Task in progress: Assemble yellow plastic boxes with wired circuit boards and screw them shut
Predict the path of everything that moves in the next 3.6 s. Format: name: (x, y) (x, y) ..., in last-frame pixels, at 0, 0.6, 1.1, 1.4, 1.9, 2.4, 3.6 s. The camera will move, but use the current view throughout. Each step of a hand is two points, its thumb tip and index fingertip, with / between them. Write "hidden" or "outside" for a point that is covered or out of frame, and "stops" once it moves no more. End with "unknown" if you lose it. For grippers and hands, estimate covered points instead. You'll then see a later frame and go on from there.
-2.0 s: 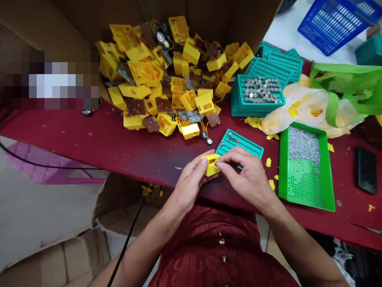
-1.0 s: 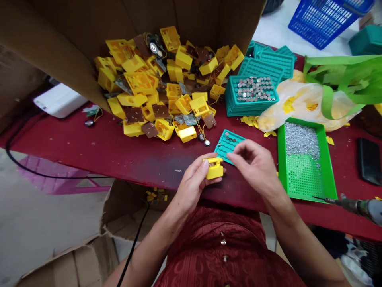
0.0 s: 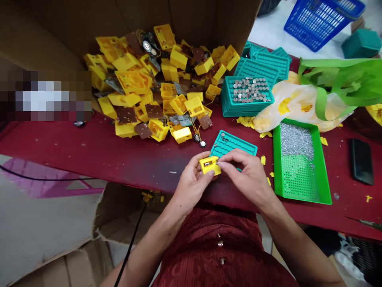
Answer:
yellow plastic box: (210, 166) (217, 169) (223, 173) (228, 175) (237, 185) (245, 171) (240, 185)
silver button battery: (208, 164) (215, 167) (220, 170) (225, 171) (236, 181) (243, 167) (239, 182)
silver button battery: (217, 161) (221, 166) (223, 170) (228, 172) (239, 181) (246, 168) (241, 182)
left hand: (219, 170)/(211, 155) (225, 177)/(221, 161) (230, 177)/(227, 163) (234, 179)/(232, 166) (248, 190)/(243, 174) (254, 176)/(246, 161) (250, 190)/(243, 171)
right hand: (221, 160)/(219, 163) (219, 171)/(228, 168) (241, 167)/(241, 167) (240, 175)/(241, 177) (249, 180)/(247, 185) (273, 159)/(267, 162) (275, 205)/(266, 199)

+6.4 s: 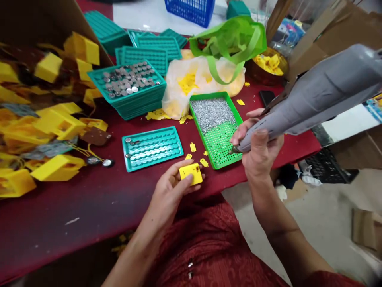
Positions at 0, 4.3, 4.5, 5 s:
circuit board with wired buzzer: (95, 136) (95, 136) (92, 141) (83, 157)
left hand: (197, 171)/(193, 161) (29, 226)/(45, 215) (45, 182)/(30, 168) (47, 173)/(42, 163)
right hand: (256, 128)/(252, 115) (104, 145)/(105, 142) (92, 140)/(94, 131) (53, 138)/(72, 113)

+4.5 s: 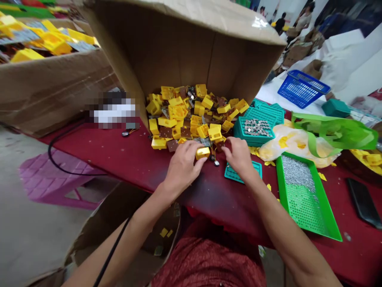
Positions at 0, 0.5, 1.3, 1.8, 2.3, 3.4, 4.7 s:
yellow plastic box: (215, 133) (215, 133) (203, 148) (204, 158) (205, 195) (208, 202) (231, 199)
circuit board with wired buzzer: (221, 149) (218, 156) (213, 168) (220, 178) (221, 191) (217, 188) (238, 180)
left hand: (204, 157)/(204, 148) (204, 153)/(206, 147) (217, 160)/(209, 143) (224, 167)/(212, 156) (215, 186)/(215, 192) (211, 185)/(222, 201) (239, 188)/(240, 184)
right hand: (223, 147)/(225, 143) (211, 138)/(222, 130) (232, 163)/(232, 154) (223, 186)/(221, 178) (234, 181)/(229, 174) (239, 200)/(236, 195) (241, 202)/(236, 202)

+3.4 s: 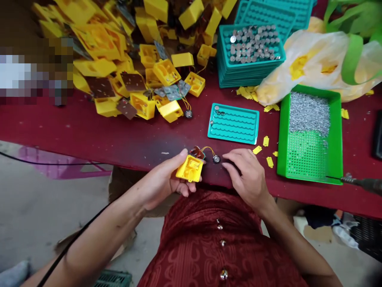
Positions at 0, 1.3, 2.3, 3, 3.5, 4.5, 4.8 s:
yellow plastic box: (190, 168) (215, 163) (212, 163) (205, 158) (211, 169) (205, 162) (207, 163)
circuit board with wired buzzer: (198, 153) (221, 141) (219, 141) (207, 141) (227, 149) (225, 149) (212, 155)
left hand: (189, 152)/(203, 168) (218, 154)/(223, 146) (230, 164)/(220, 151) (222, 163)/(210, 150) (218, 172)/(220, 157) (211, 168)/(210, 155) (195, 162)/(207, 151)
right hand: (224, 163)/(221, 158) (225, 167)/(220, 167) (251, 158)/(246, 151) (240, 159)/(233, 156) (228, 149)/(223, 148) (226, 142)/(227, 142) (213, 159)/(217, 155)

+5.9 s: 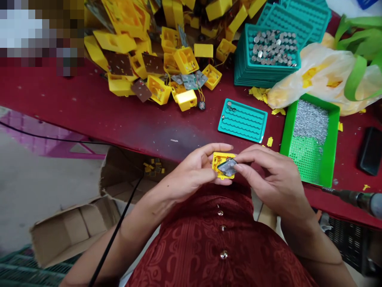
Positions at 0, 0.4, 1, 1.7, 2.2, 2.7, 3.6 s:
yellow plastic box: (223, 165) (227, 163) (228, 163) (227, 159) (249, 156) (266, 162) (268, 158)
circuit board with wired buzzer: (227, 167) (231, 167) (232, 168) (228, 161) (249, 157) (265, 162) (269, 159)
gray electric screwdriver: (367, 203) (367, 203) (367, 203) (367, 203) (367, 203) outside outside
left hand: (232, 180)/(233, 151) (234, 178)/(237, 149) (241, 176)/(241, 149) (236, 160)/(233, 144) (259, 157)/(253, 143) (277, 162)/(267, 148) (280, 157)/(269, 144)

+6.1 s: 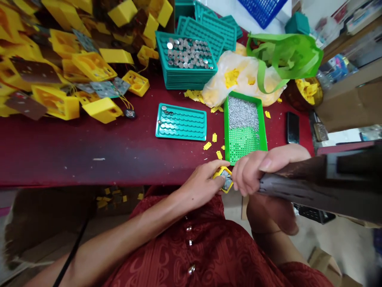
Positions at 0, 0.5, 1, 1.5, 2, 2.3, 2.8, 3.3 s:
yellow plastic box: (224, 179) (202, 159) (164, 157) (146, 154) (126, 151) (127, 148) (132, 145) (136, 146)
circuit board with wired buzzer: (226, 180) (202, 160) hidden hidden hidden hidden hidden hidden
gray electric screwdriver: hidden (343, 155) (266, 171) stops
silver button battery: hidden hidden hidden hidden (167, 117) (172, 110) (142, 139) (142, 141)
left hand: (229, 175)/(237, 168) (209, 156)/(210, 146) (166, 155)/(177, 140) (138, 144)/(155, 143) (120, 144)/(137, 139) (122, 139)/(139, 134) (129, 140)/(140, 131) (134, 140)/(145, 132)
right hand: (310, 220)/(270, 169) (332, 157)/(316, 128) unknown

